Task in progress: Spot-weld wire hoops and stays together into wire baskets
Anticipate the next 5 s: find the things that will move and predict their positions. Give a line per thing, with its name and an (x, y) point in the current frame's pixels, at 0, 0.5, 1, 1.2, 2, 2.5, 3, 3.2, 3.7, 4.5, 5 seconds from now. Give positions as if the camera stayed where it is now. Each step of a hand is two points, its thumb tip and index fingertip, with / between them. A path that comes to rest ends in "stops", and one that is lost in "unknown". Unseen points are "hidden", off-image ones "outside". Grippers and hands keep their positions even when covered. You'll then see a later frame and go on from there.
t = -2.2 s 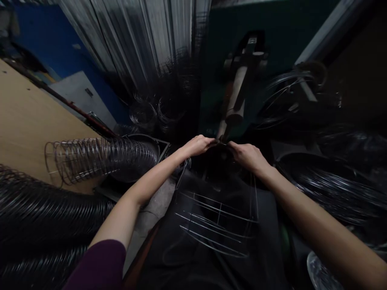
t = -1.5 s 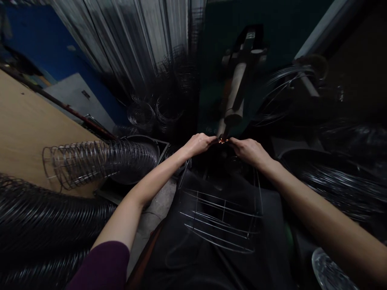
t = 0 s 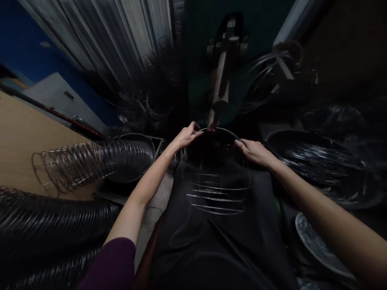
wire basket with hoop handles: (216, 193) (218, 189) (197, 165) (206, 168) (193, 150) (191, 148) (191, 148) (191, 147) (189, 146) (195, 159) (194, 169)
short wire stay: hidden hidden hidden hidden (226, 141) (218, 136) (217, 132) (217, 131) (213, 130) hidden hidden
left hand: (205, 132)/(200, 129) (183, 180)/(195, 188) (168, 156)/(177, 163) (183, 151)/(186, 158) (181, 144)/(184, 155) (179, 143)/(182, 153) (178, 140)/(182, 149) (179, 138)/(182, 147) (177, 133)/(180, 142) (196, 174)/(193, 176) (180, 157)/(184, 164)
right hand: (235, 142)/(236, 149) (261, 148)/(254, 152) (319, 230)/(323, 230) unknown

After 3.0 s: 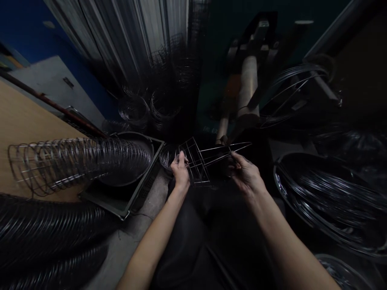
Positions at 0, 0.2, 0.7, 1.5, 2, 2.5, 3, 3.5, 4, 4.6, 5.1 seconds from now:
wire basket with hoop handles: (195, 162) (195, 162) (194, 160) (199, 177) (196, 187) (200, 176) (202, 177) (204, 176) (200, 175) (195, 169) (192, 164)
left hand: (182, 151)/(185, 162) (183, 149)/(185, 159) (181, 143)/(183, 154) (199, 197)/(195, 198) (181, 170)/(184, 178) (186, 167)/(188, 175) (190, 169)/(191, 178) (192, 168)/(190, 175) (183, 166)/(185, 174) (178, 162)/(182, 169) (178, 158)/(182, 167)
right hand: (228, 151)/(233, 154) (228, 148)/(233, 151) (241, 154)/(243, 158) (213, 164)/(213, 167) (282, 241)/(277, 229) (323, 280)/(316, 273) (283, 206)/(277, 188) (263, 202)/(259, 192) (319, 277)/outside (262, 190)/(262, 188) (232, 153)/(234, 160)

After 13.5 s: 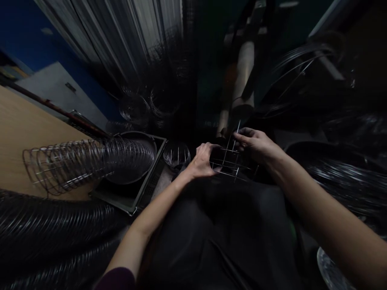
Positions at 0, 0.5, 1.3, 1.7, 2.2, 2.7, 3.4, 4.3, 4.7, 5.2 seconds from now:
round wire basket: (229, 163) (229, 154) (227, 150) (227, 155) (227, 155) (227, 155) (224, 156) (221, 154) (219, 155) (217, 152)
curved wire hoop: (238, 129) (239, 135) (240, 134) (230, 134) (230, 134) (230, 134) (230, 134) (223, 130) (220, 129) (220, 124)
curved wire hoop: hidden hidden hidden hidden hidden (373, 176) (289, 141) (231, 134) (229, 137) (229, 131)
left hand: (221, 168)/(221, 149) (221, 160)/(220, 141) (219, 154)/(218, 136) (205, 160)/(189, 129) (193, 178)/(188, 169) (359, 189)/(360, 198) (210, 160)/(203, 130) (209, 160)/(207, 138) (208, 161)/(206, 139) (206, 158)/(205, 136)
right hand: (227, 132)/(236, 135) (224, 126)/(231, 128) (224, 122)/(229, 125) (300, 156)/(298, 156) (342, 206)/(351, 208) outside/(373, 174) (273, 158)/(270, 156) (225, 121)/(230, 122) (224, 122)/(231, 123) (223, 119)/(233, 126)

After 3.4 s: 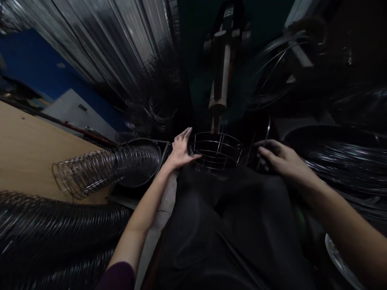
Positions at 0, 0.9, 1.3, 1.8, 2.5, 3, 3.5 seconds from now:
round wire basket: (216, 151) (214, 151) (213, 151) (211, 149) (215, 156) (223, 198) (223, 194)
curved wire hoop: (222, 131) (216, 128) (213, 128) (213, 122) (224, 130) (234, 138) (219, 155)
curved wire hoop: (268, 131) (219, 131) (217, 134) (216, 129) (227, 127) (240, 144) (221, 152)
left hand: (202, 156)/(193, 130) (203, 157)/(199, 137) (202, 158)/(199, 138) (200, 155)/(198, 136) (201, 163)/(202, 142) (214, 208)/(225, 194) (208, 192)/(197, 165)
right hand: (256, 148)/(255, 147) (211, 120)/(216, 120) (209, 122)/(217, 122) (209, 119)/(220, 123) (223, 111)/(229, 112) (234, 163)/(243, 161) (244, 182)/(243, 179)

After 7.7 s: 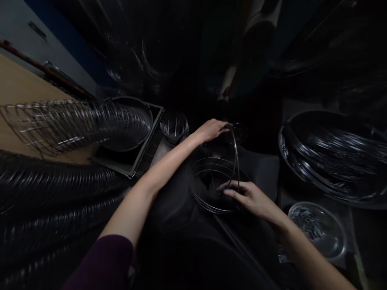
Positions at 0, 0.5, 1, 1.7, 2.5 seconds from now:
round wire basket: (218, 185) (211, 183) (210, 186) (210, 185) (229, 133)
curved wire hoop: (234, 147) (225, 145) (237, 151) (228, 151) (253, 85)
curved wire hoop: (236, 147) (226, 145) (246, 149) (230, 147) (259, 82)
left hand: (227, 131)/(231, 127) (222, 127)/(224, 127) (228, 134)/(228, 135) (201, 198)/(211, 193) (217, 134)/(217, 115)
right hand: (223, 189)/(217, 190) (215, 177)/(210, 177) (216, 191)/(219, 194) (215, 189)/(214, 186) (236, 90)/(245, 98)

